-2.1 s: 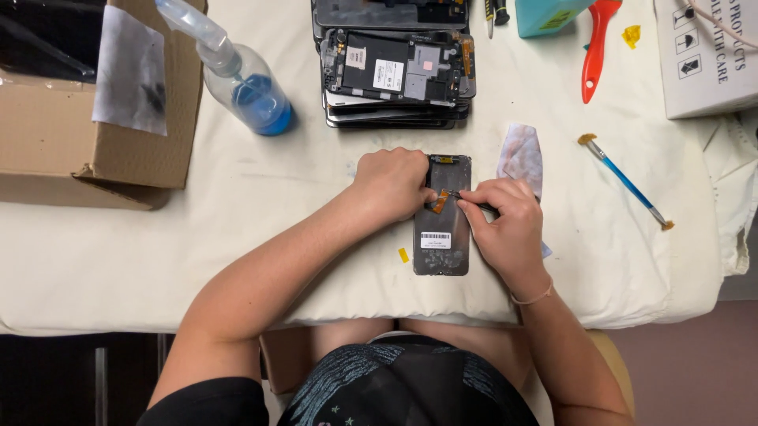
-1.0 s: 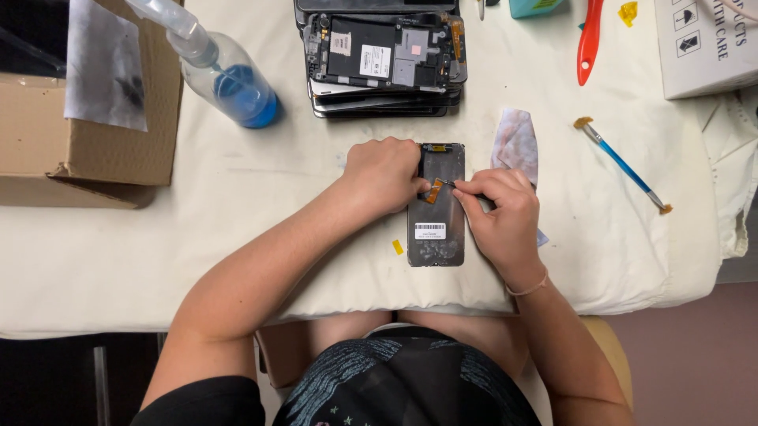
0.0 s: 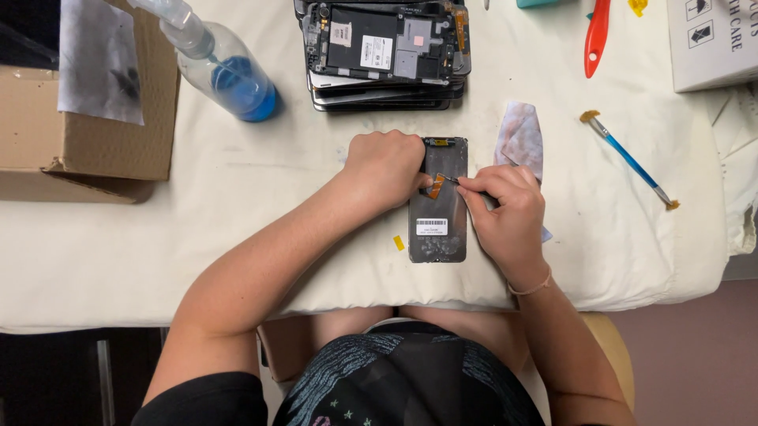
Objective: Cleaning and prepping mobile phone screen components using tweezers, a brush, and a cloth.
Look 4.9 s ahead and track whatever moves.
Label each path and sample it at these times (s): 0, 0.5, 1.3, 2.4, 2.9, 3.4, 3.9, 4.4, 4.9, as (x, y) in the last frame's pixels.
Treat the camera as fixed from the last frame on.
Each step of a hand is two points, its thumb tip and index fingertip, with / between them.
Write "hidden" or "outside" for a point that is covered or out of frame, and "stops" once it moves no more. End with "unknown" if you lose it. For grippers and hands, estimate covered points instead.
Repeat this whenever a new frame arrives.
black curved tweezers: (481, 193) (478, 193) (488, 194) (532, 156) (463, 158) (462, 161) (486, 140) (487, 149) (485, 149)
left hand: (425, 175)/(402, 167) (425, 174)/(404, 165) (427, 174)/(403, 168) (425, 181)/(422, 150) (422, 176)/(416, 162) (419, 183)/(419, 162) (411, 184)/(428, 164) (407, 198)/(420, 170) (407, 196)/(415, 177)
right hand: (463, 185)/(462, 182) (458, 185)/(457, 182) (469, 186)/(466, 182) (509, 151)/(514, 142) (441, 150)/(435, 144) (440, 150)/(434, 151) (464, 137)/(462, 127) (468, 148)/(463, 139) (466, 150)/(460, 143)

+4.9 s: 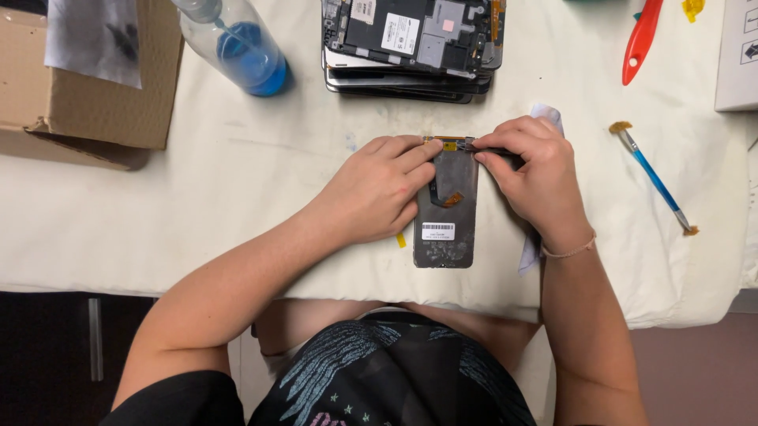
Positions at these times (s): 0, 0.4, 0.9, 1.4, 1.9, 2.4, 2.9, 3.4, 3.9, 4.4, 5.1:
black curved tweezers: (501, 151) (499, 151) (498, 152) (493, 154) (497, 146) (488, 156) (549, 128) (557, 138) (570, 123) (494, 137) (491, 147)
left hand: (413, 194)/(424, 174) (410, 188)/(425, 173) (410, 190)/(422, 175) (410, 191)/(420, 176) (428, 162)/(432, 140) (426, 146)/(431, 145) (436, 203)/(439, 150) (433, 204)/(432, 153) (434, 223)/(433, 152) (430, 228)/(436, 143) (423, 239)/(439, 139)
right hand: (481, 151)/(476, 143) (477, 149)/(472, 143) (474, 145)/(469, 142) (466, 146)/(463, 143) (472, 145)/(475, 139) (458, 154)/(461, 145) (540, 124)/(538, 107) (624, 138)/(629, 123) (558, 120)/(557, 107) (484, 131)/(475, 122) (477, 144)/(470, 128)

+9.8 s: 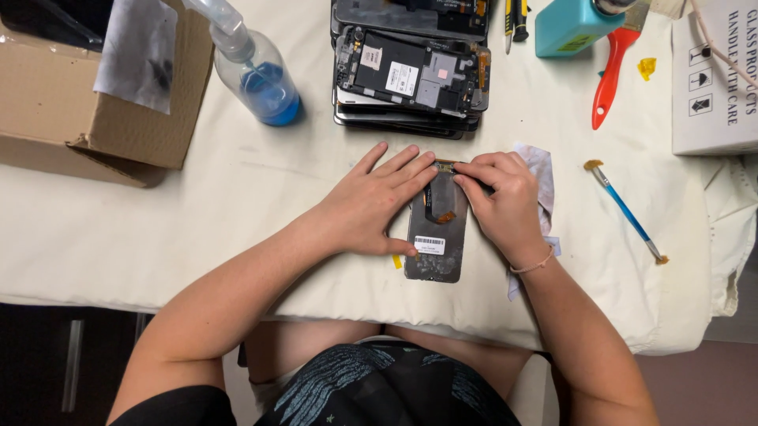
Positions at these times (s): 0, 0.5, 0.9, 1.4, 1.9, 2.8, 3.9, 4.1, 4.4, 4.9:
black curved tweezers: (480, 182) (482, 184) (484, 182) (487, 180) (525, 145) stops
blue double-ended brush: (625, 211) (625, 211) (625, 211) (625, 211) (633, 207) outside (566, 141) (513, 144) (506, 148) (511, 155)
right hand: (457, 172)/(456, 164) (459, 175)/(458, 168) (460, 173)/(460, 165) (463, 170)/(461, 162) (589, 176)/(617, 156) outside (504, 143)/(521, 143) (464, 151)/(479, 152) (460, 152)/(474, 154) (469, 153)/(480, 157)

